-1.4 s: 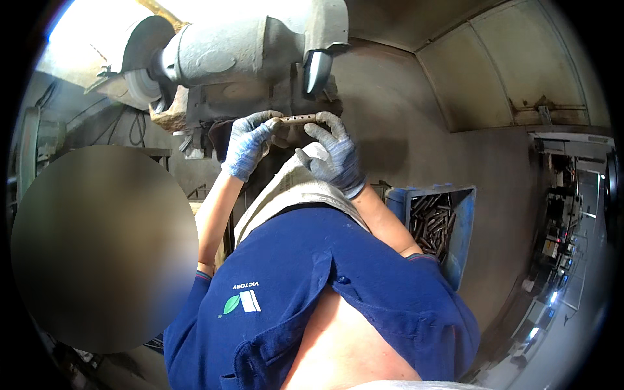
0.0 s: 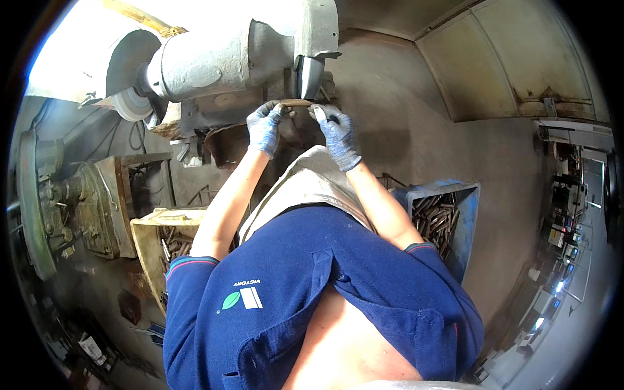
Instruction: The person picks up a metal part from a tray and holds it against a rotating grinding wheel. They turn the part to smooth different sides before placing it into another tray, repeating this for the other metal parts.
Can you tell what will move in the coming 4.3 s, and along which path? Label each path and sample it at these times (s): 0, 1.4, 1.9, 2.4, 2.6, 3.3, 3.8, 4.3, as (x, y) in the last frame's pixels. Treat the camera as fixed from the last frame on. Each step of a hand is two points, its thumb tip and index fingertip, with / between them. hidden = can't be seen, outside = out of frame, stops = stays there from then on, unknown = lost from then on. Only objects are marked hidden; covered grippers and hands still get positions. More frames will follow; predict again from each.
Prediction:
perforated metal tube: (295, 102) (289, 120) (299, 123) (310, 106) (315, 102) (312, 101) (288, 99) (311, 120)
left hand: (282, 105)/(284, 102) (264, 125)/(269, 120) (272, 116)/(276, 119) (292, 109)/(293, 106) (301, 104)/(303, 102) (295, 102)/(297, 101) (271, 102)/(272, 101) (285, 125)/(286, 115)
right hand: (315, 111)/(313, 112) (305, 152)/(310, 128) (310, 158)/(318, 133) (325, 125)/(326, 115) (330, 117)/(330, 110) (325, 111)/(324, 114) (302, 109)/(301, 106) (321, 154)/(330, 134)

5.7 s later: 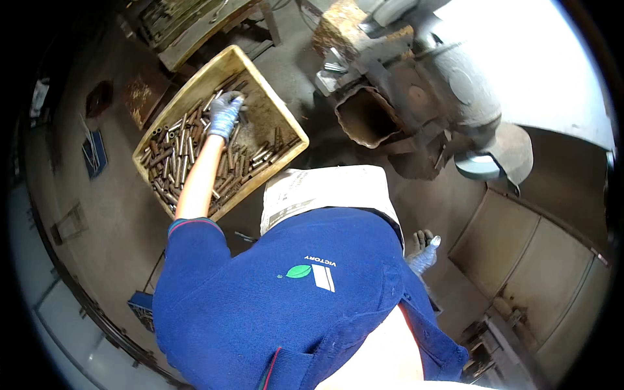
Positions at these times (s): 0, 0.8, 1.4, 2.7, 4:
perforated metal tube: hidden hidden (406, 136) (450, 171) (442, 157)
left hand: (245, 98)/(248, 95) (244, 85)/(238, 81) (394, 112)/(395, 128) (441, 160)/(443, 160) (435, 146)/(435, 147)
right hand: (440, 236)/(430, 231) (426, 225)/(424, 220) (406, 171)/(423, 155) (448, 189)/(452, 185) (449, 175)/(440, 176)

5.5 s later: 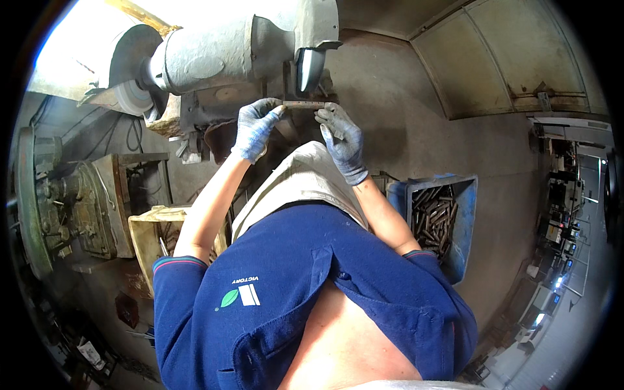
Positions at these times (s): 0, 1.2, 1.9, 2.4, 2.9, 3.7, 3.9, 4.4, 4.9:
perforated metal tube: (304, 104) (305, 95) (315, 114) (420, 186) hidden hidden hidden hidden hidden
perforated metal tube: hidden hidden hidden hidden hidden hidden hidden (171, 244) (202, 179)
left hand: (283, 110)/(285, 106) (292, 96)/(294, 95) (289, 119)/(290, 110) (292, 142)/(288, 140) (278, 144)/(274, 148) (173, 248)/(169, 246) (176, 247)/(172, 247) (178, 245)/(178, 247) (211, 182)/(215, 172)
right hand: (320, 128)/(320, 115) (323, 104)/(321, 106) (323, 152)/(335, 126) (407, 206)/(420, 202) (412, 219)/(418, 220) (353, 155)/(352, 152) (348, 157)/(347, 154) (355, 167)/(354, 165) (246, 213)/(230, 193)

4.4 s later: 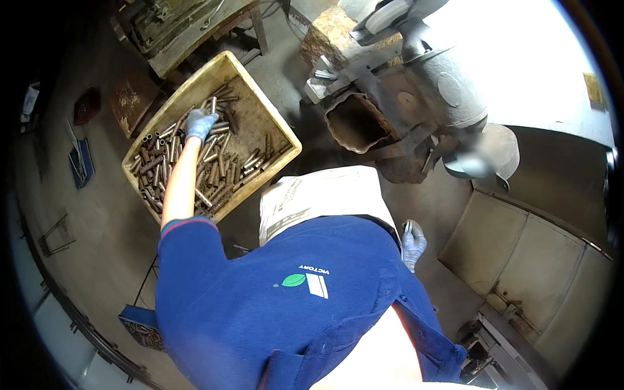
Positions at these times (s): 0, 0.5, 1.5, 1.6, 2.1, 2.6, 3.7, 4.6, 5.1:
perforated metal tube: (213, 106) (383, 125) (436, 184) (436, 184) (435, 179) (442, 176) (434, 166) (445, 181) (442, 177)
left hand: (217, 114)/(214, 115) (381, 134)/(384, 132) (424, 169)/(424, 164) (423, 170)/(424, 167) (420, 165)/(422, 162) (433, 166)/(434, 167) (427, 154)/(427, 155) (441, 158)/(437, 160) (433, 165)/(434, 163)
right hand: (406, 226)/(406, 224) (378, 184)/(391, 161) (430, 206)/(439, 202) (431, 207)/(439, 202) (431, 199)/(442, 196) (439, 193)/(446, 190) (436, 181)/(432, 181) (430, 205)/(450, 199) (434, 199)/(441, 193)

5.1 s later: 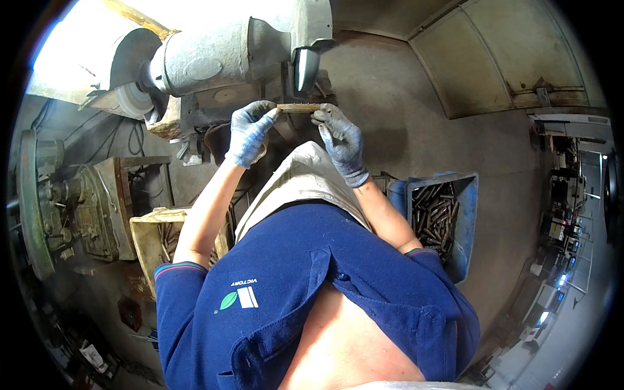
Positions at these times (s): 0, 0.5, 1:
perforated metal tube: (298, 107) (311, 100) (310, 97)
left hand: (278, 113)/(279, 109) (295, 104)/(296, 102) (297, 98)/(297, 96)
right hand: (319, 127)/(317, 116) (327, 113)/(326, 105) (327, 104)/(325, 103)

